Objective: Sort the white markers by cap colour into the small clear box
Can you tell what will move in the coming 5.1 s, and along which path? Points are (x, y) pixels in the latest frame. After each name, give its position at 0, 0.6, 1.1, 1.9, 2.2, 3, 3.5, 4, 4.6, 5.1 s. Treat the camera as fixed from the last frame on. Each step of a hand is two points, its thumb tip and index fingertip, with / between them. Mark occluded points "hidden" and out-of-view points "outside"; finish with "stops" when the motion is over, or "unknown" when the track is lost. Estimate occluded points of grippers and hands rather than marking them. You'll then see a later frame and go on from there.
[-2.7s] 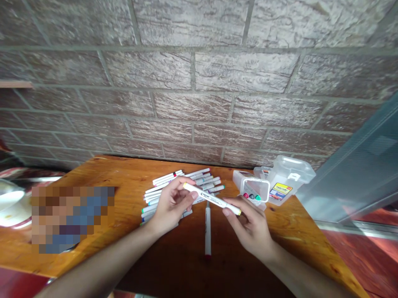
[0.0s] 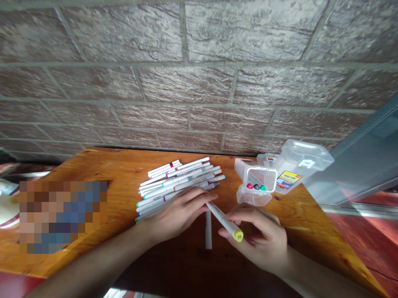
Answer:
white marker with yellow caps: (223, 220) (224, 206) (221, 197) (221, 194) (220, 194) (217, 197) (243, 206) (330, 211) (284, 199) (272, 190)
left hand: (208, 209)/(218, 198) (200, 197)/(208, 191) (200, 196)/(205, 189) (198, 191)/(205, 186) (198, 191)/(204, 187) (195, 185)/(199, 183) (196, 184)/(201, 182) (235, 195)/(233, 173) (249, 194)/(257, 165) (246, 191)/(255, 169)
right hand: (222, 228)/(226, 222) (235, 217)/(235, 212) (236, 205)/(234, 199) (240, 201)/(235, 193) (243, 202)/(235, 192) (232, 209)/(230, 199) (276, 226)/(274, 212) (371, 241)/(350, 235) (291, 204)/(281, 202) (274, 197)/(272, 191)

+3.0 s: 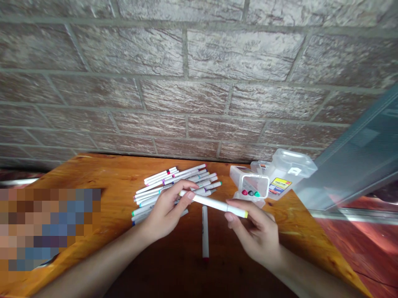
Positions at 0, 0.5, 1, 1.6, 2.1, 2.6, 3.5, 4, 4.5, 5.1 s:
white marker with yellow caps: (214, 204) (239, 212) (314, 214) (276, 204) (265, 196) (264, 193) stops
left hand: (193, 192)/(197, 190) (194, 191)/(199, 189) (231, 202)/(228, 180) (244, 200)/(250, 173) (241, 197)/(249, 176) (240, 197)/(249, 176) (236, 196)/(247, 174) (222, 199)/(233, 167) (212, 200)/(224, 175) (179, 176)/(181, 181)
right hand: (229, 215)/(226, 205) (269, 230)/(266, 216) (347, 239)/(331, 235) (282, 209)/(273, 207) (267, 202)/(265, 197) (269, 198)/(263, 196) (271, 213)/(261, 208) unknown

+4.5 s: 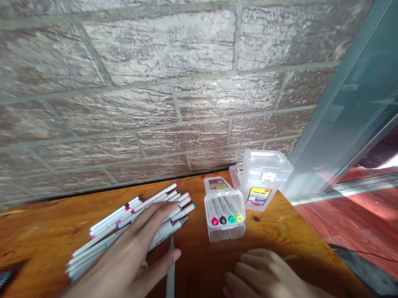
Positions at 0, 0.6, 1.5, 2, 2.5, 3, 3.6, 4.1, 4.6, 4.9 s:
white marker with red end and grey tip: (170, 277) (170, 277) (170, 277) outside outside outside outside stops
left hand: (171, 244)/(181, 203) (118, 221)/(128, 224) (135, 249)/(136, 254) (131, 244)/(132, 252) (141, 248)/(144, 243) (144, 255)/(149, 247) (144, 240)/(149, 241) (147, 238)/(152, 234) (144, 238)/(147, 236) (142, 237)/(145, 238)
right hand: (226, 275)/(236, 294) (190, 273)/(199, 288) (162, 288)/outside (159, 288)/outside (159, 288)/outside (166, 273)/(154, 282) (167, 253)/(164, 230) (162, 260)/(161, 234) (150, 297)/(138, 288) (152, 293)/(140, 288)

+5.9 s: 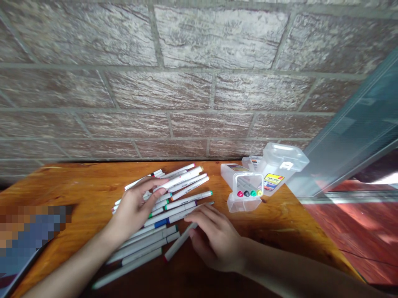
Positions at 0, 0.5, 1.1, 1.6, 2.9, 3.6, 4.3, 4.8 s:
white marker with ochre caps: (174, 182) (194, 203) (187, 202) (187, 204) (188, 205) (188, 208) stops
left hand: (166, 190)/(169, 183) (174, 204)/(182, 200) (167, 197)/(175, 200) (166, 200)/(174, 199) (173, 200)/(174, 203) (176, 206)/(174, 206) (175, 209)/(173, 206) (171, 204)/(170, 206)
right hand: (194, 230)/(185, 226) (204, 212)/(202, 195) (206, 202)/(201, 200) (208, 203)/(202, 203) (209, 200)/(203, 204) (210, 200)/(204, 205) (205, 210)/(203, 206) (205, 211)/(202, 208)

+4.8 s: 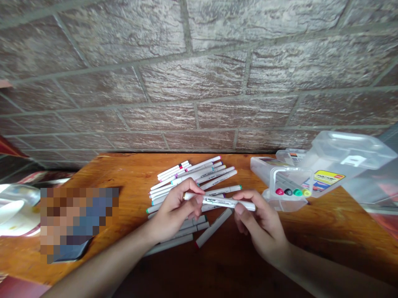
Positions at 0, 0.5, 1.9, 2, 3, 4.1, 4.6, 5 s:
white marker with ochre caps: (220, 201) (220, 201) (221, 201) (222, 200) (221, 195) (219, 193) (220, 193) (219, 196)
left hand: (202, 195)/(201, 197) (204, 200)/(203, 199) (206, 195)/(204, 198) (206, 193)/(206, 196) (198, 188)/(209, 186) (187, 179)/(205, 183) (197, 186)/(206, 185) (207, 194)/(210, 193)
right hand: (238, 205)/(234, 202) (240, 202)/(235, 200) (238, 201)/(238, 204) (237, 199)/(238, 203) (247, 193)/(240, 193) (253, 195)/(241, 194) (249, 192)/(237, 191) (235, 196)/(232, 197)

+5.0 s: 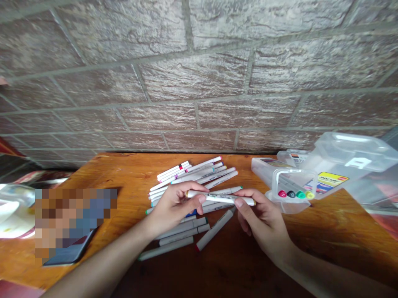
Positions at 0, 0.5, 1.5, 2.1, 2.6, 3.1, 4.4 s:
left hand: (208, 196)/(211, 195) (206, 195)/(210, 192) (195, 181)/(207, 184) (193, 181)/(207, 185) (201, 186)/(208, 189) (209, 197)/(209, 194) (208, 197)/(207, 193)
right hand: (236, 198)/(234, 199) (238, 196)/(235, 199) (250, 192)/(239, 193) (252, 190)/(241, 194) (248, 189)/(239, 196) (235, 199)/(234, 197) (236, 198)/(236, 197)

